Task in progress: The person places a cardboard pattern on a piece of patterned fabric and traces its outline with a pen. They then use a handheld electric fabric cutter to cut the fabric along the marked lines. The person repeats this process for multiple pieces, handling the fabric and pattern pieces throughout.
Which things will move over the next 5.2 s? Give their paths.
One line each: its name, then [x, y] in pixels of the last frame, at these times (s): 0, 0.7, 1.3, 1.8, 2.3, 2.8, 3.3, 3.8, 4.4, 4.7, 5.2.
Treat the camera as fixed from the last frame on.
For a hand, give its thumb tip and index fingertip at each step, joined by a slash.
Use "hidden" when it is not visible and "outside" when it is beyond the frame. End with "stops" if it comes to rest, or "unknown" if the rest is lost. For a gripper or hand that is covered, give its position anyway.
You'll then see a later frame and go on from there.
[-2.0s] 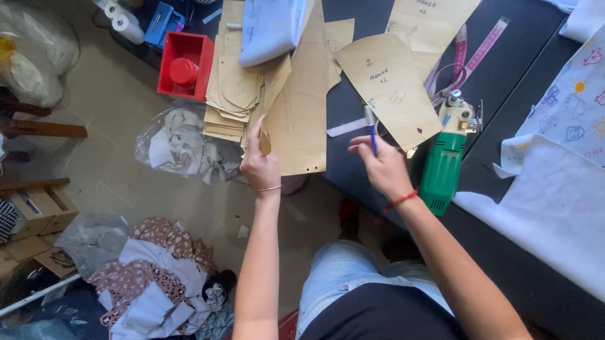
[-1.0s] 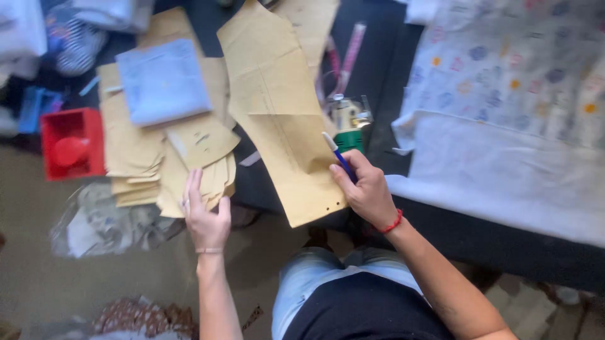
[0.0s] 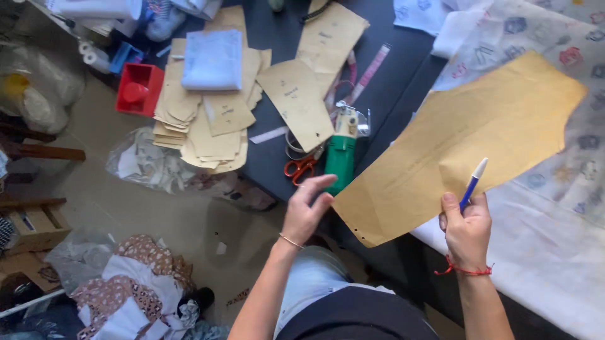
blue pen with white cap: [473, 186] [314, 102] [242, 111] [401, 173] [596, 254] outside outside outside outside outside [604, 284]
pale cardboard trouser pattern: [468, 146] [290, 80] [324, 123] stops
tan cardboard trouser pattern with printed line: [230, 21] [230, 21] [229, 87] [350, 129] [521, 249] [516, 236] [514, 237] [519, 236] [525, 235] [522, 234] [520, 235]
stack of cardboard pattern pieces: [208, 113] [164, 79] [181, 85] [216, 122] stops
folded pale blue fabric bundle: [213, 60] [188, 48] [191, 49] [217, 68] stops
left hand: [333, 194]/[334, 177] [162, 123]/[154, 113] [163, 123]/[156, 116] [265, 151]/[268, 148] [432, 213]/[426, 211] [427, 199]/[417, 188] [428, 200]/[417, 192] [538, 289]/[575, 247] [542, 249]/[562, 208] [477, 202]/[487, 175] [416, 196]/[405, 187]
right hand: [449, 191]/[455, 190] [306, 116]/[315, 115] [225, 121]/[239, 122] [397, 180]/[392, 172] [591, 265]/[595, 265] [589, 248]/[604, 242] outside outside [604, 265]/outside [592, 268]/outside [591, 268]/outside

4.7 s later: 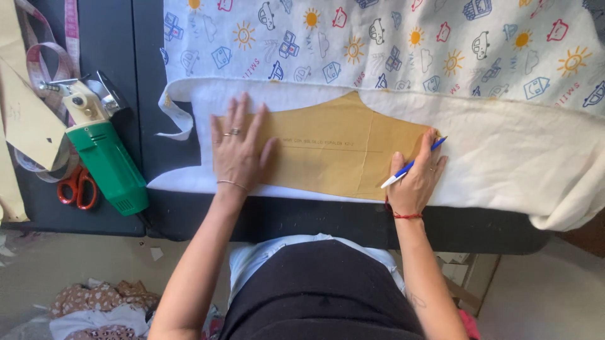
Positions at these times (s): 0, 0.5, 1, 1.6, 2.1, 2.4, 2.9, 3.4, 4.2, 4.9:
blue pen with white cap: [413, 162] [403, 168] [401, 170] [398, 170] [332, 159] [209, 142] [237, 95] [361, 101] [474, 143] [452, 211]
tan cardboard trouser pattern with printed line: [331, 149] [308, 163] [297, 169] [299, 164] [299, 161] [309, 155] [289, 154] [309, 150] [334, 150] [339, 154]
left hand: [276, 137]/[265, 104] [215, 160]/[198, 156] [205, 174]/[207, 163] [286, 179]/[269, 152] [286, 175]/[267, 142] [287, 174]/[276, 153] [289, 178]/[268, 139] [290, 178]/[267, 131] [365, 157]/[363, 106] [407, 200]/[439, 142]
right hand: [397, 152]/[426, 133] [388, 159]/[409, 142] [385, 161]/[406, 144] [380, 162]/[404, 144] [313, 146]/[307, 138] [199, 157]/[200, 156] [215, 105]/[217, 102] [342, 98]/[341, 98] [457, 134]/[456, 132] [446, 197]/[449, 188]

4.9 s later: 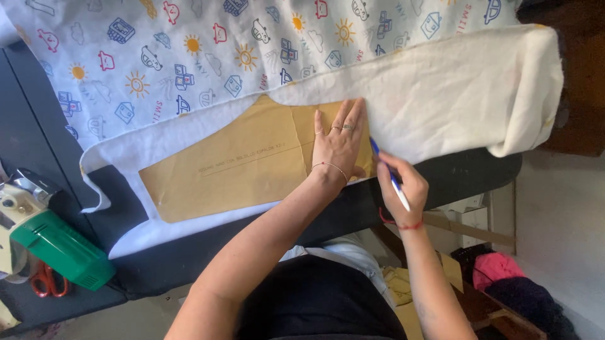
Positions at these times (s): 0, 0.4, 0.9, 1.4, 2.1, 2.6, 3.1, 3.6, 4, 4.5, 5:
blue pen with white cap: [390, 176] [366, 188] [179, 212] [358, 171] [394, 138] [467, 291] [432, 318] [410, 335] outside [336, 339] outside
tan cardboard trouser pattern with printed line: [260, 161] [264, 156] [247, 176] [260, 158] [271, 160] [395, 196] [410, 338] [394, 325] outside hidden hidden
left hand: [358, 177]/[363, 111] [309, 170]/[314, 168] [154, 221]/[170, 215] [155, 218]/[173, 211] [168, 224]/[176, 214] [193, 272]/[200, 265] outside/[353, 339] outside outside outside outside
right hand: [381, 163]/[380, 154] [344, 181]/[343, 171] [167, 225]/[163, 225] [341, 181]/[337, 180] [378, 149]/[380, 134] [457, 284]/[458, 292] outside [355, 337]/[354, 335] [400, 338]/[398, 334] [339, 334]/[320, 335] outside

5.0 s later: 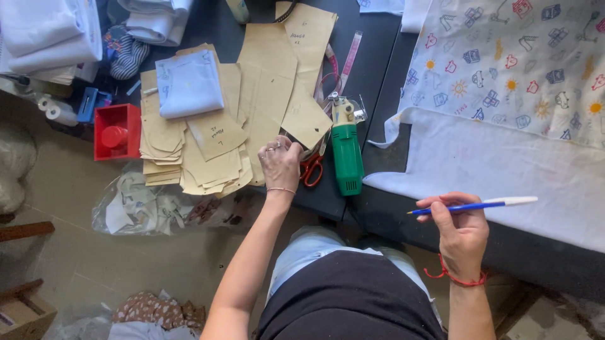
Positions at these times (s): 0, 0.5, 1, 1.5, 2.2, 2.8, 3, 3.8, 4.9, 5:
blue pen with white cap: [473, 206] [448, 177] [448, 164] [457, 160] [405, 194] [589, 206] outside [398, 97] [392, 87] [392, 87]
roll of tape: [288, 144] [374, 205] [378, 198] [382, 197] [362, 175] [261, 140] [264, 150] stops
green electric fabric cutter: [346, 144] [346, 144] [346, 144] [346, 144] [346, 144] [346, 144] [346, 144] [346, 144] outside outside
left hand: [299, 149]/[297, 156] [371, 212]/[365, 218] [375, 203]/[367, 211] [379, 200]/[371, 210] [373, 173]/[371, 158] [286, 144]/[279, 124] [273, 159]/[279, 138] [282, 180]/[280, 166] [513, 208]/[526, 207] [572, 240]/[591, 233]
right hand: [435, 204]/[444, 198] [383, 184]/[400, 202] [382, 174]/[400, 194] [389, 163]/[406, 190] [381, 170]/[380, 171] [575, 204]/[583, 199] [599, 218]/outside [394, 116]/[407, 106] [599, 307]/outside outside

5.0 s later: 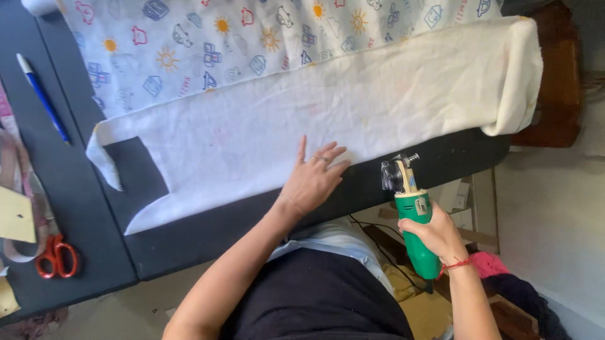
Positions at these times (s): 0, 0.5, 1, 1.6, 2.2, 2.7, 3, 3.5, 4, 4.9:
green electric fabric cutter: [415, 217] [417, 191] [412, 151] [426, 104] [414, 73] [379, 73] [352, 79] [337, 55] [308, 45] [232, 88]
left hand: [338, 175]/[346, 162] [366, 169]/[376, 150] [367, 166]/[376, 147] [347, 148]/[352, 137] [294, 136]/[300, 122] [292, 135]/[296, 124] [290, 135]/[294, 125] [285, 134]/[290, 127] [281, 134]/[289, 128] [149, 206]/[151, 201]
right hand: [392, 223]/[410, 209] [394, 196]/[410, 185] [383, 153]/[401, 145] [421, 114]/[417, 96] [423, 93]/[404, 69] [383, 96]/[371, 73] [352, 99]/[344, 76] [343, 74]/[330, 56] [325, 55]/[299, 44] [241, 106]/[229, 85]

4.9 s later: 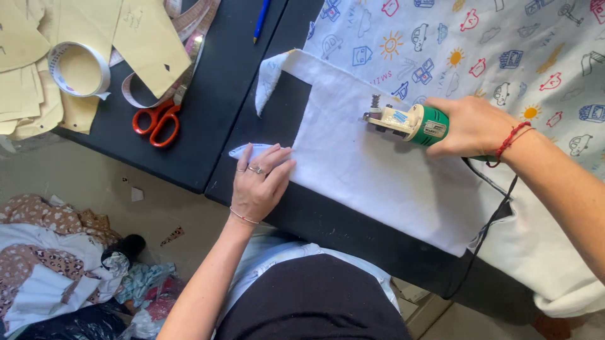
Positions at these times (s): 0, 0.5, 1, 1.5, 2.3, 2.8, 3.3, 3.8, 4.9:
green electric fabric cutter: [423, 125] [360, 103] [461, 229] [509, 288] [483, 265] [453, 246] [418, 224] [375, 198] [287, 223]
left hand: [288, 166]/[293, 165] [280, 166]/[285, 159] [286, 170]/[289, 169] [292, 193]/[298, 188] [286, 191]/[297, 186] [283, 188]/[292, 184] [282, 184]/[289, 179] [280, 182]/[287, 175] [269, 169]/[268, 163]
right hand: [431, 154]/[427, 123] [356, 135]/[362, 100] [463, 260]/[454, 224] [514, 316]/[505, 277] [487, 292]/[479, 260] [456, 273]/[454, 244] [414, 253]/[422, 221] [367, 227]/[380, 193] [260, 215]/[291, 219]

